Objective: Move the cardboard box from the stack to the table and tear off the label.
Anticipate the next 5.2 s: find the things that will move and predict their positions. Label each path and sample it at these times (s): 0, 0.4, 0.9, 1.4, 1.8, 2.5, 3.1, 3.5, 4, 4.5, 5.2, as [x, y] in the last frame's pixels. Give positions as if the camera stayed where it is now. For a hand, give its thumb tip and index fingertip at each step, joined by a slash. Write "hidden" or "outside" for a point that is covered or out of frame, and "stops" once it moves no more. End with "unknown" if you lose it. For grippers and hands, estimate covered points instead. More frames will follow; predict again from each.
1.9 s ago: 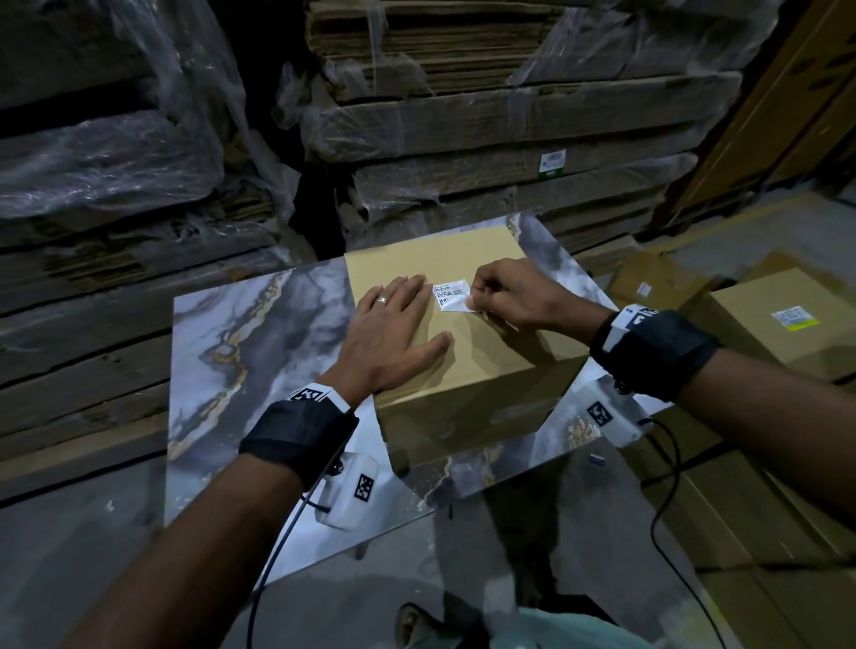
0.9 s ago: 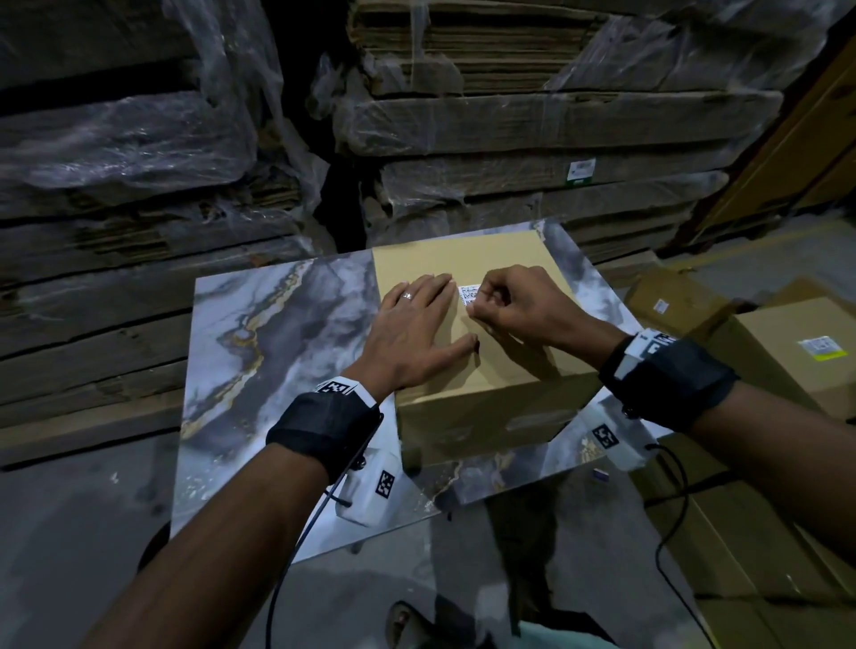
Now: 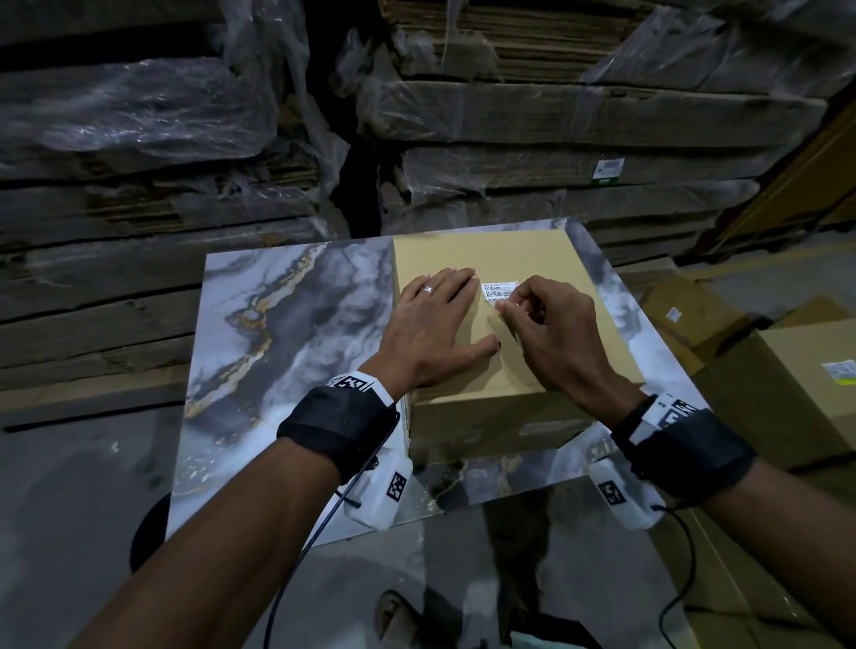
right hand: [503, 300]/[514, 311] [499, 297]/[512, 304] [488, 292]/[498, 302] [497, 290]/[506, 304] [502, 290]/[509, 303] [481, 290]/[505, 295] [512, 285]/[514, 286] [523, 277]/[519, 287] [522, 300]/[526, 314] [528, 303]/[535, 316] [535, 298]/[547, 311]

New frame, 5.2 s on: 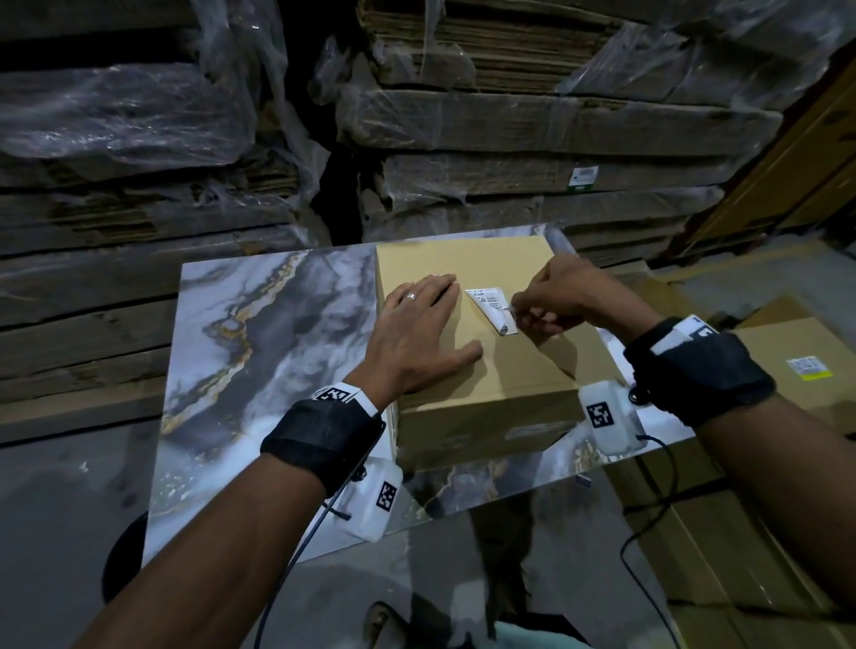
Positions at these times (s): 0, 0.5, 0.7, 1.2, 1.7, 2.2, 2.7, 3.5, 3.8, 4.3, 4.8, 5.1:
white paper label: [492, 308] [490, 302] [490, 303] [495, 304] [498, 303] [498, 299] [498, 299] [500, 298] [500, 294] [495, 287] stops
right hand: [518, 303]/[531, 316] [490, 317]/[503, 326] [497, 309]/[511, 320] [504, 306]/[516, 316] [508, 297]/[519, 308] [508, 290]/[520, 300] [511, 308]/[530, 320] [516, 296]/[524, 306] [516, 290]/[525, 296] [509, 275]/[516, 279] [514, 273]/[520, 275] [518, 274]/[525, 277]

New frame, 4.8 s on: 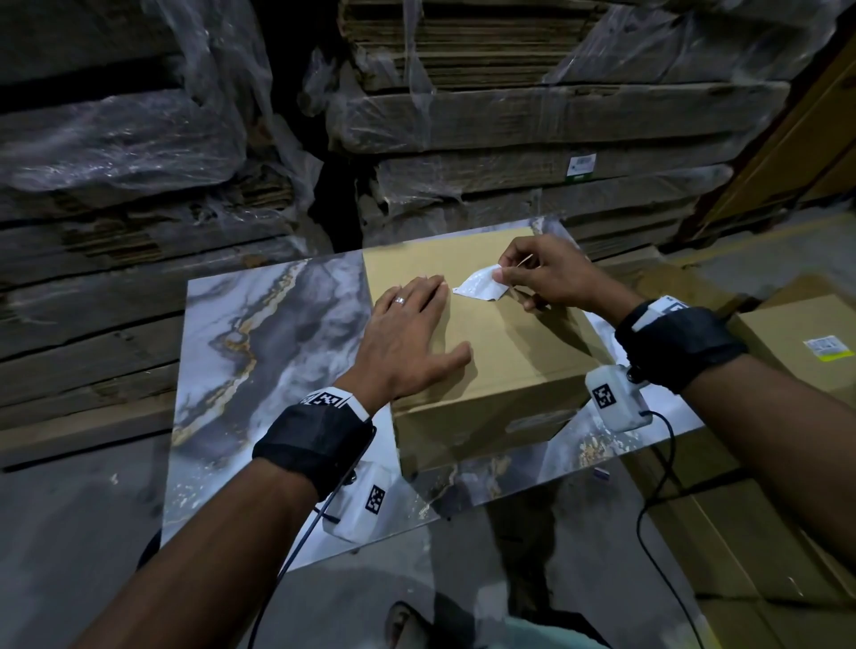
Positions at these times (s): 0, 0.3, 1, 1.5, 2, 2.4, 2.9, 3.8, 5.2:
white paper label: [481, 284] [484, 282] [487, 285] [493, 289] [479, 296] [477, 283] [487, 301] [489, 306] [516, 313]
right hand: [498, 271]/[505, 272] [502, 271]/[510, 274] [512, 275]/[517, 286] [518, 284]/[523, 295] [488, 315]/[504, 291] [451, 285]/[467, 251] [475, 275]/[484, 249] [497, 277]/[510, 257] [539, 294]/[519, 291]

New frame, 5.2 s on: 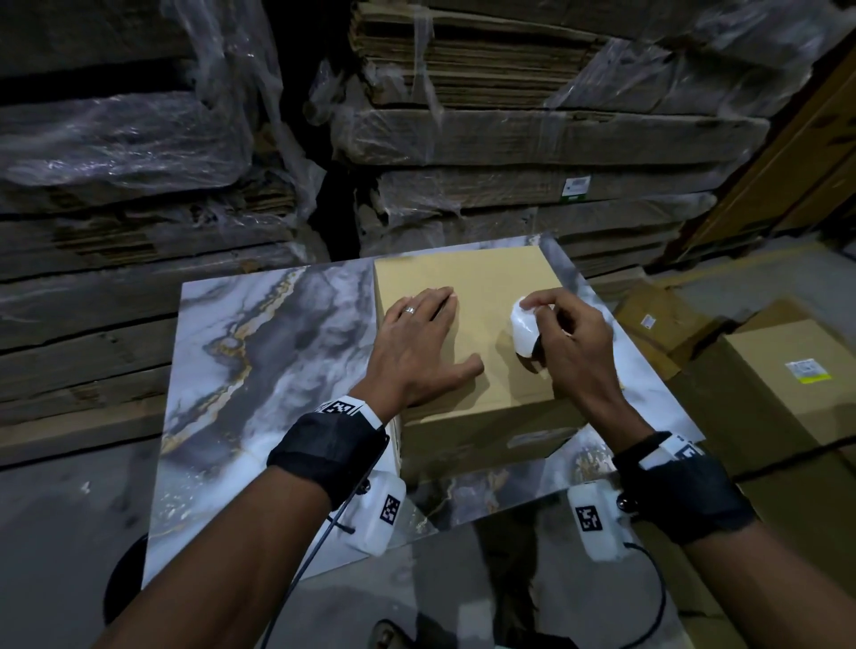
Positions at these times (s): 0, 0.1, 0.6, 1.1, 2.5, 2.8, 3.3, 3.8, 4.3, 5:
white paper label: [524, 328] [529, 327] [524, 297] [527, 269] [542, 269] [535, 271] [532, 272] [535, 271] [540, 271] [542, 264]
left hand: [478, 356]/[451, 298] [477, 357]/[451, 298] [477, 357]/[453, 298] [502, 353]/[484, 296] [502, 363]/[506, 308] [487, 337]/[497, 299] [490, 328]/[507, 318] [480, 335]/[502, 326] [472, 348]/[495, 335] [496, 312]/[513, 308]
right hand: [548, 310]/[527, 306] [552, 311]/[531, 308] [549, 308]/[540, 286] [546, 308]/[534, 265] [534, 329]/[540, 276] [527, 333]/[534, 279] [523, 332]/[531, 277] [521, 333]/[531, 277] [525, 334]/[533, 277] [530, 330]/[541, 271]

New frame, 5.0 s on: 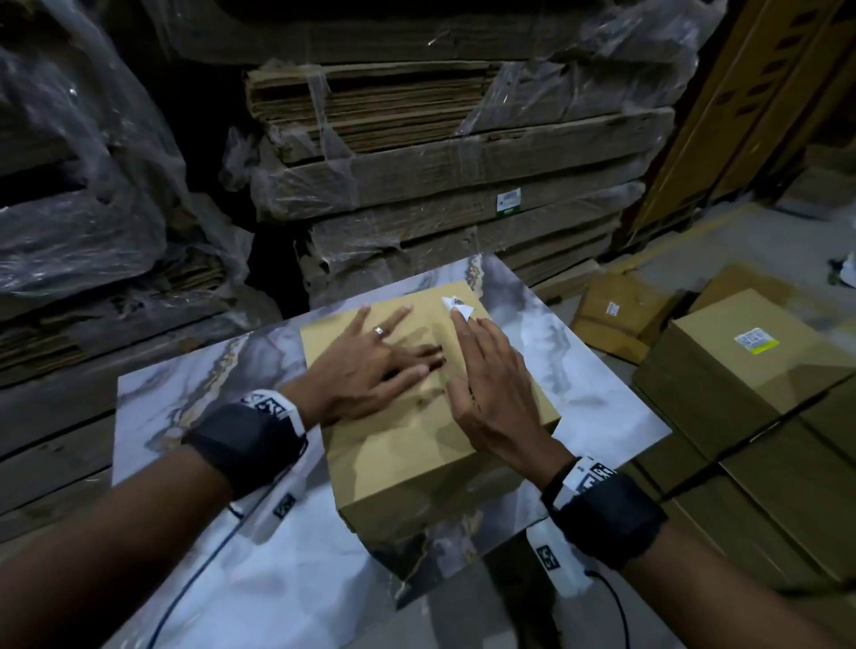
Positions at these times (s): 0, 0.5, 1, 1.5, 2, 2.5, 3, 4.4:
tan cardboard box: [423, 408] [423, 408] [423, 408] [423, 408] [423, 408] [423, 408] [416, 421] outside
white paper label: [459, 308] [466, 309] [467, 309] [461, 314] [453, 317] [481, 291] [464, 314] outside
left hand: [422, 365]/[444, 353] [425, 402]/[453, 380] [429, 389]/[450, 362] [391, 377]/[403, 348] [370, 385]/[391, 352] [351, 388]/[320, 349] [346, 401]/[311, 371] unknown
right hand: [458, 379]/[461, 314] [461, 377]/[465, 313] [464, 374]/[464, 314] [460, 378]/[460, 315] [454, 380]/[450, 317] [470, 351]/[482, 294] [448, 369]/[461, 321] outside

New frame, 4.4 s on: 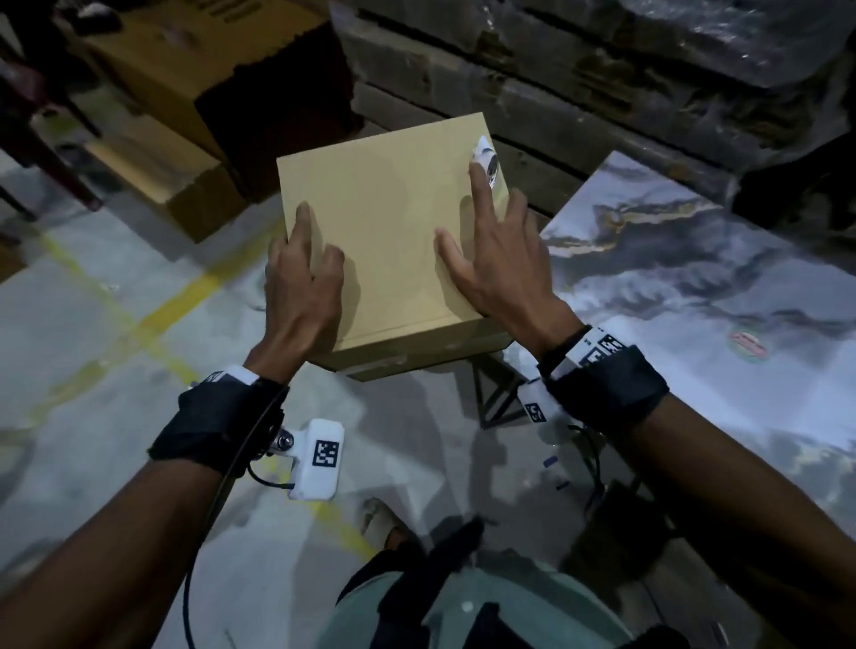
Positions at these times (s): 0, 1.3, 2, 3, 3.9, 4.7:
tan cardboard box: [395, 248] [275, 271] [307, 332] [327, 349] [331, 329] [331, 329]
white paper label: [486, 159] [321, 243] [344, 304] [358, 324] [410, 327] [410, 327]
left hand: [330, 241]/[296, 202] [259, 290]/[227, 274] [299, 355]/[272, 340] [323, 377]/[297, 361] [355, 347]/[341, 332] [350, 326]/[345, 327]
right hand: [442, 232]/[479, 170] [300, 263]/[304, 222] [330, 327]/[331, 291] [350, 350]/[347, 314] [419, 323]/[415, 319] [394, 330]/[395, 327]

